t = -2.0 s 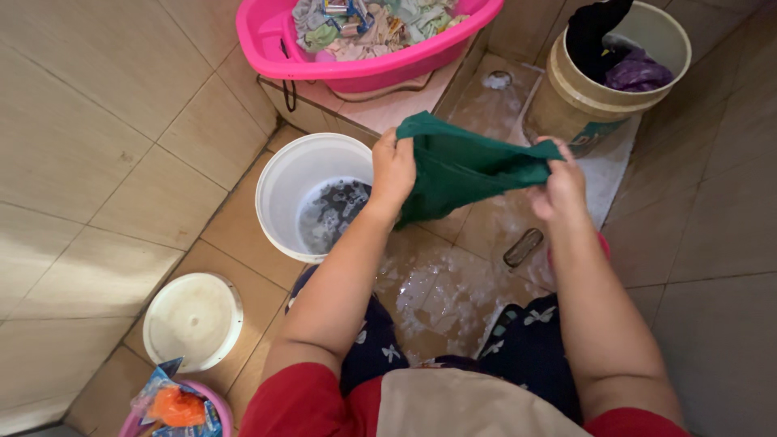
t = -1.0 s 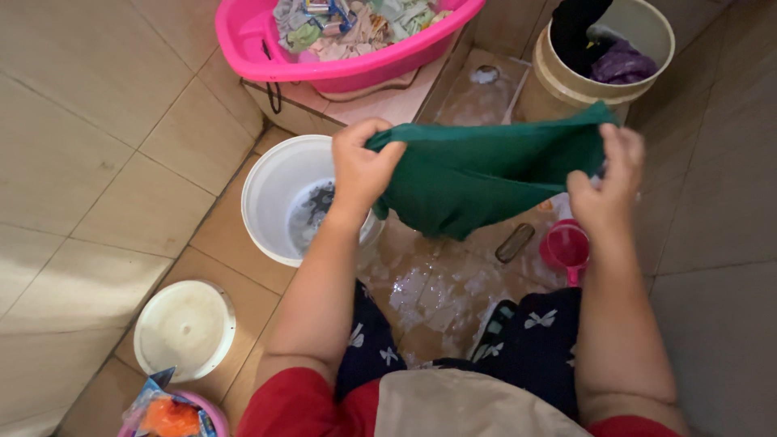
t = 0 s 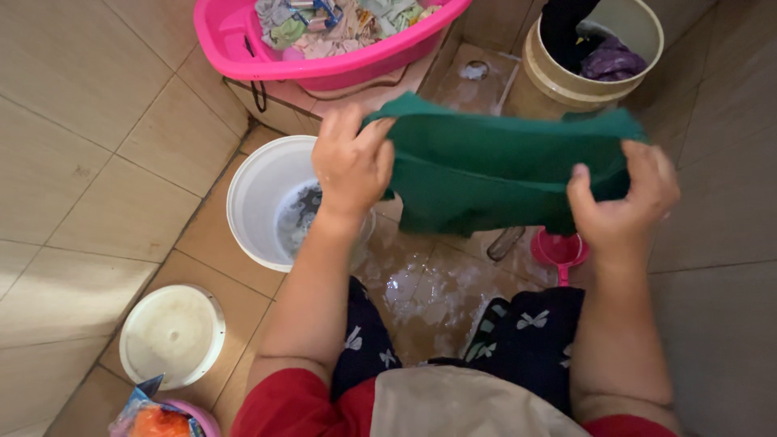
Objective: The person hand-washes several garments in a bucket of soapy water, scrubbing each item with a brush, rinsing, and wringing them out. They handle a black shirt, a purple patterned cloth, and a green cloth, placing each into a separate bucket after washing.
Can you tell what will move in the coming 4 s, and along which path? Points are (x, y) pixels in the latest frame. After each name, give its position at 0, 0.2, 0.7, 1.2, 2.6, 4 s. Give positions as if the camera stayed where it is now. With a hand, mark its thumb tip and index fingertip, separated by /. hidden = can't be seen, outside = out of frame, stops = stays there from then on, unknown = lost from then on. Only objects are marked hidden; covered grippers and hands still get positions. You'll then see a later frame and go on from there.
green garment: (492, 170) (485, 182) (481, 134) (443, 200) stops
scrub brush: (505, 243) (505, 243) (505, 243) (505, 243) (538, 152) (486, 128)
left hand: (389, 139)/(393, 113) (401, 157)/(379, 130) (385, 90)/(392, 69) (402, 239)/(402, 240) (434, 256)/(401, 217) (431, 256)/(401, 215)
right hand: (574, 172)/(615, 147) (554, 192)/(605, 156) (612, 131)/(616, 122) (472, 256)/(468, 247) (522, 216)/(548, 213) (476, 219)/(485, 202)

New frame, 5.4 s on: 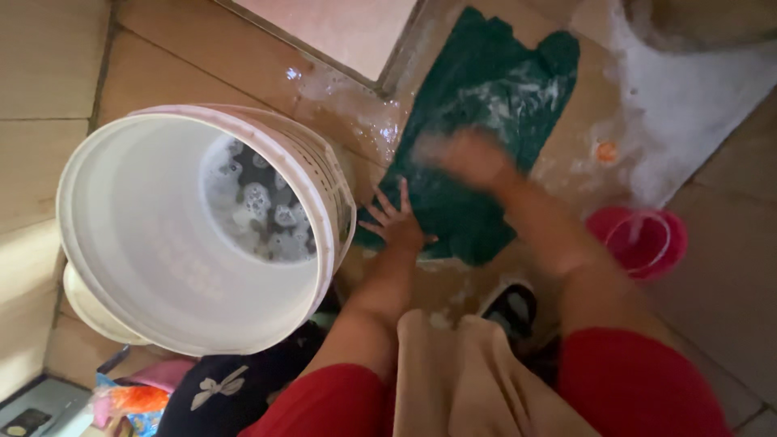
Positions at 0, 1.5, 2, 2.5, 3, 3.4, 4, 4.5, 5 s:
green garment: (483, 119) (480, 136) (467, 145) (494, 193) outside outside outside outside outside
scrub brush: (439, 148) (437, 183) (492, 187) (594, 268) outside stops
left hand: (436, 239)/(398, 178) (434, 240)/(399, 179) (433, 240)/(397, 182) (454, 218)/(443, 201) (526, 257)/(531, 214) (396, 222)/(465, 224) (453, 316)/(513, 303) (490, 313)/(487, 274) (488, 334)/(483, 284)
right hand: (453, 159)/(438, 156) (451, 162)/(451, 142) (485, 187)/(495, 168) (525, 225)/(578, 208) (572, 172)/(546, 153) (455, 323)/(501, 258) (558, 306)/(498, 258) (448, 288)/(467, 273) (456, 319)/(476, 271)

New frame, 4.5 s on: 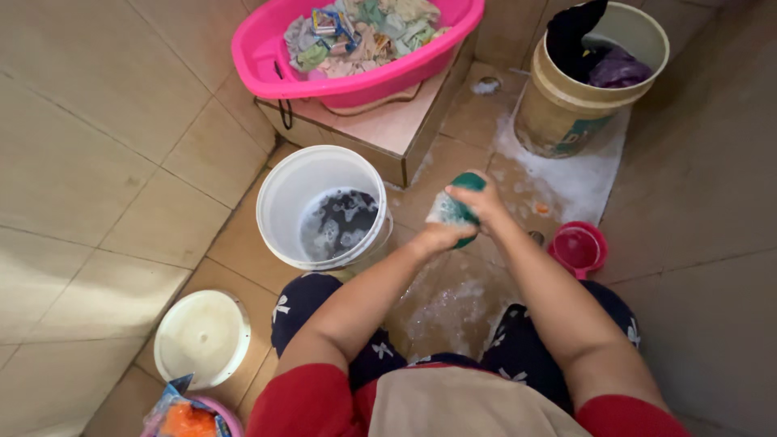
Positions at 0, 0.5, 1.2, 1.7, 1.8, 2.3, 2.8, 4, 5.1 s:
green garment: (459, 209) (462, 217) (459, 223) (453, 224) (457, 223) (591, 77) (616, 50) stops
left hand: (476, 229)/(472, 216) (476, 238)/(471, 222) (477, 242)/(471, 226) (474, 247)/(452, 231) (473, 248)/(447, 229) (476, 208)/(447, 180) (429, 188)/(426, 167) (283, 213)/(283, 205) (294, 217)/(291, 208)
right hand: (450, 190)/(458, 185) (455, 197)/(462, 183) (442, 210)/(449, 200) (443, 215)/(451, 204) (447, 217)/(459, 204) (594, 120)/(618, 116) (451, 180)/(447, 159) (355, 223)/(358, 219) (347, 205)/(330, 187)

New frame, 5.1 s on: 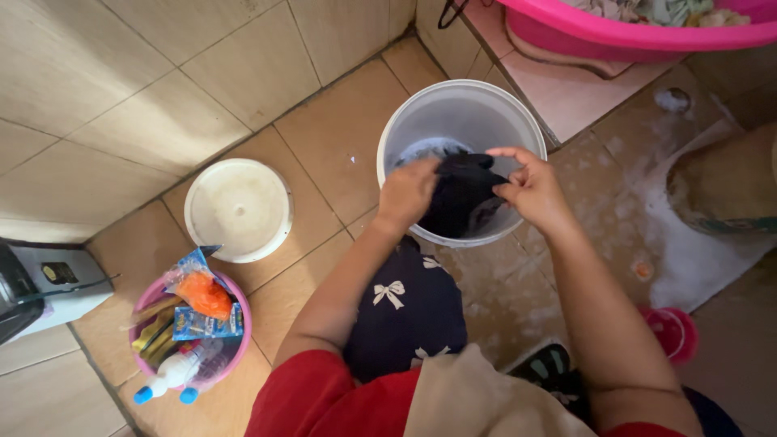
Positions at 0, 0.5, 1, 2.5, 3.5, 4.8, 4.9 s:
black shirt: (461, 194) (455, 186) (582, 88) (649, 255) (655, 306) (629, 247) (641, 253)
left hand: (435, 174)/(435, 160) (442, 154)/(453, 138) (582, 45)/(596, 3) (654, 163)/(646, 146) (650, 273)/(647, 251) (639, 174)/(640, 146) (637, 176)/(634, 145)
right hand: (498, 190)/(492, 159) (473, 209)/(475, 176) (594, 120)/(587, 111) (752, 272)/(752, 267) (755, 301)/outside (759, 265)/(740, 263) outside/(770, 270)

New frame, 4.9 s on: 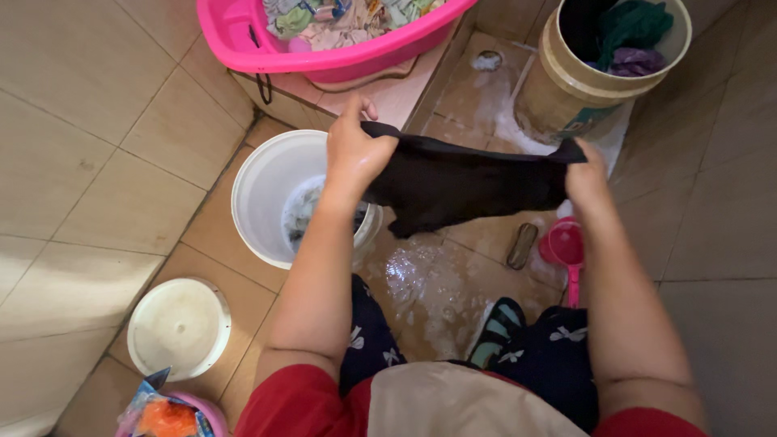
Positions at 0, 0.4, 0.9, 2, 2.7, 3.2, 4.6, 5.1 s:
black shirt: (461, 185) (484, 199) (496, 172) (507, 152) (475, 178) (466, 143) (452, 186) (452, 190)
scrub brush: (522, 245) (522, 245) (522, 245) (522, 245) (522, 245) (522, 245) (545, 217) (528, 233)
left hand: (386, 135)/(368, 117) (374, 140)/(371, 126) (414, 155)/(435, 107) (423, 133)/(434, 85) (388, 107)/(396, 88) (392, 161)/(397, 157) (443, 254)/(426, 208) (443, 254)/(427, 207)
right hand: (564, 145)/(559, 148) (593, 186)/(606, 157) (577, 174)/(577, 133) (557, 190)/(590, 131) (571, 153)/(587, 117) (526, 216)/(514, 192) (530, 217)/(559, 211) (532, 230)/(553, 231)

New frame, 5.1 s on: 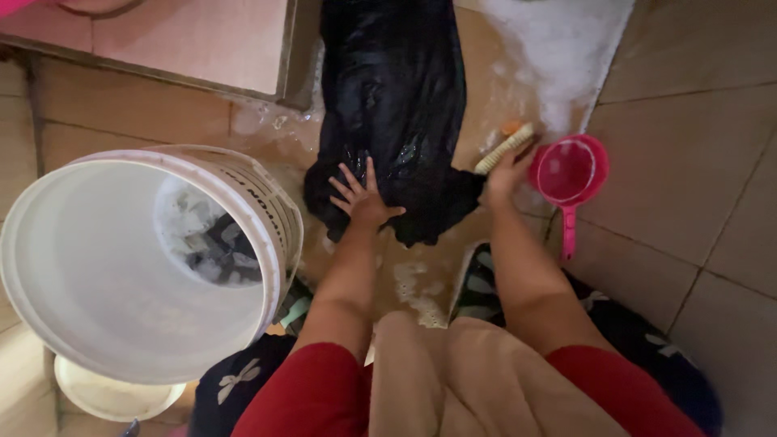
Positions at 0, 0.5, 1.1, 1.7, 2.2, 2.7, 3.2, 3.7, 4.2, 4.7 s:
scrub brush: (506, 149) (494, 138) (431, 60) (419, 36) (405, 9) (406, 177) (430, 122) outside (437, 130) (507, 205)
left hand: (404, 213)/(366, 155) (404, 217)/(363, 161) (401, 212)/(341, 164) (400, 212)/(343, 163) (400, 215)/(343, 167) (397, 213)/(339, 166) (398, 215)/(341, 168) (395, 212)/(339, 165) (398, 213)/(348, 166) (361, 200)/(360, 202)
right hand: (511, 144)/(540, 136) (497, 142)/(515, 123) (410, 93)/(403, 64) (406, 75)/(394, 54) (396, 32)/(407, 18) (410, 161)/(416, 133) (423, 133)/(423, 125) (429, 12)/outside (435, 151)/(429, 137) (496, 195)/(527, 169)

